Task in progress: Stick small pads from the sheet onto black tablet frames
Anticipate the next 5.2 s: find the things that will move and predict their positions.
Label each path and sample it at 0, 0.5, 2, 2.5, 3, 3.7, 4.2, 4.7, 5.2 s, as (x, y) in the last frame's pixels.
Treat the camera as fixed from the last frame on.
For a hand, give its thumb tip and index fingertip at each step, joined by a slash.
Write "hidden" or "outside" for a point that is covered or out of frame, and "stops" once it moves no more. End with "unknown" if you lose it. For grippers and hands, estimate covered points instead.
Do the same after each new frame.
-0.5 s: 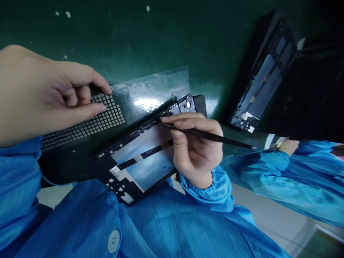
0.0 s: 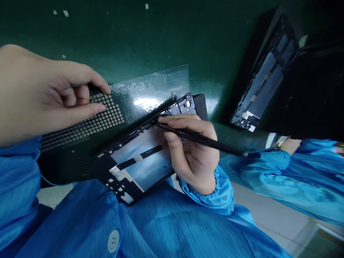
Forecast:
black tweezers: (200, 140) (214, 128) hidden hidden hidden hidden hidden outside (317, 152)
clear sheet of small pads: hidden (118, 106) hidden (107, 77) (85, 68) (90, 54) (147, 72) (147, 72) (92, 79)
black tablet frame: hidden hidden hidden outside hidden (292, 44) (305, 37) (333, 54) (313, 73)
right hand: (167, 135)/(167, 127) (181, 128)/(178, 118) unknown

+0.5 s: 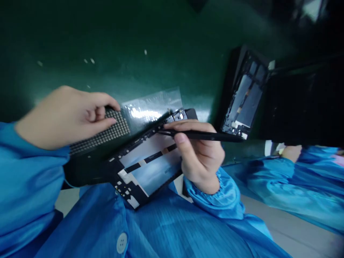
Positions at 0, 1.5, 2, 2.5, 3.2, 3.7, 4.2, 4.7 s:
black tweezers: (200, 135) hidden hidden hidden hidden hidden outside (265, 149)
clear sheet of small pads: (126, 120) hidden (118, 98) (102, 92) (109, 85) (150, 99) (150, 99) (110, 101)
black tablet frame: hidden hidden outside outside (264, 69) (271, 64) (295, 77) (284, 91)

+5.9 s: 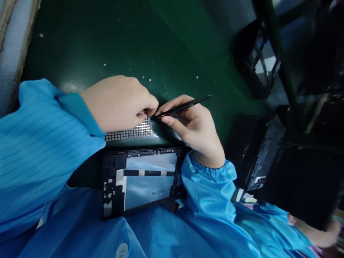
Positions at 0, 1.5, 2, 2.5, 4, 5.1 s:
black tweezers: (182, 108) (206, 221) (172, 230) outside (295, 253) (176, 118)
clear sheet of small pads: (146, 128) hidden (145, 112) (145, 112) (145, 112) (142, 131)
black tablet frame: (142, 181) (142, 181) (152, 173) (329, 125) hidden hidden
black tablet frame: hidden hidden hidden hidden (193, 222) (149, 189)
right hand: (159, 118)/(160, 113) (186, 203)/(195, 206) (160, 222)/(158, 216) (312, 141)/(299, 129) (336, 249)/(271, 245) (153, 126)/(152, 121)

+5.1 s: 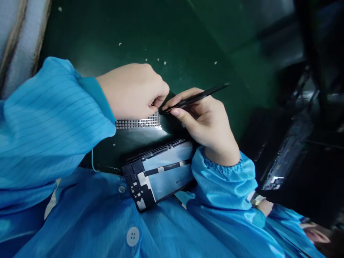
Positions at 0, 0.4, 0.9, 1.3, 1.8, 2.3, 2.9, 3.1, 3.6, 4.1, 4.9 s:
black tweezers: (195, 99) (182, 172) (184, 178) (197, 101) (220, 117) (195, 169) (202, 105) (199, 107) (229, 154) (223, 127) (254, 135)
clear sheet of small pads: (153, 120) (158, 116) (159, 115) (157, 119) (159, 114) (160, 114) (156, 117) (156, 118) (159, 114) stops
left hand: (150, 105)/(151, 109) (153, 105)/(151, 109) (152, 104)/(151, 107) (153, 104)/(152, 107) (152, 104)/(151, 106) (154, 106)/(150, 107) (153, 104)/(150, 106) (153, 104)/(150, 106) (175, 103)/(147, 101) (185, 108)/(147, 102) (182, 104)/(146, 102)
right hand: (169, 108)/(167, 104) (165, 169)/(170, 162) (160, 165)/(166, 157) (170, 113)/(169, 107) (184, 125)/(183, 124) (166, 162)/(172, 157) (173, 120)/(171, 112) (169, 120)/(170, 112) (205, 145)/(210, 144) (184, 134)/(187, 127) (220, 128)/(219, 128)

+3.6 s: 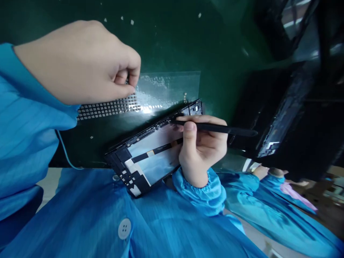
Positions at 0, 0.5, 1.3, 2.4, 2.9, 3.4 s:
black tweezers: (214, 128) (203, 96) (241, 100) (172, 82) (227, 122) (277, 110)
left hand: (144, 76)/(120, 83) (153, 79)/(121, 85) (149, 75)/(120, 85) (160, 93)/(123, 88) (136, 96)/(123, 81) unknown
right hand: (188, 123)/(193, 120) (160, 113)/(164, 105) (203, 99)/(202, 99) (139, 109)/(147, 96) (202, 117)/(203, 116) (209, 107)/(217, 99)

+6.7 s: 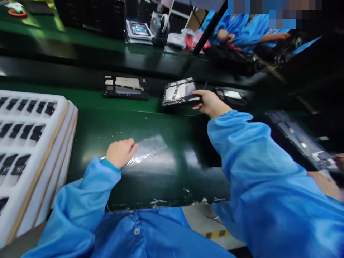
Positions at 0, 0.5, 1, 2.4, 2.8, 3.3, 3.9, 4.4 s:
black tweezers: (205, 87) (223, 122) (270, 210) (169, 144) (169, 145) (163, 177) (155, 184) (160, 166)
clear sheet of small pads: (137, 153) (127, 155) (126, 155) (142, 151) (142, 151) (136, 155) (137, 155) (136, 158)
black tablet frame: (182, 93) (167, 86) (167, 86) (167, 86) (167, 86) hidden hidden hidden
black tablet frame: (125, 87) (117, 85) (167, 176) (159, 193) stops
left hand: (140, 148)/(133, 143) (132, 133)/(130, 135) (151, 171)/(153, 160) (139, 159)/(137, 160) (139, 159)/(138, 158) (134, 158)/(131, 158) (131, 160)/(129, 160) (128, 158)/(129, 160)
right hand: (191, 83)/(192, 93) (132, 88)/(137, 90) (261, 194)/(249, 216) (160, 150)/(161, 148) (158, 152)/(159, 151) (155, 181)/(155, 175) (144, 186)/(140, 179) (146, 172)/(145, 166)

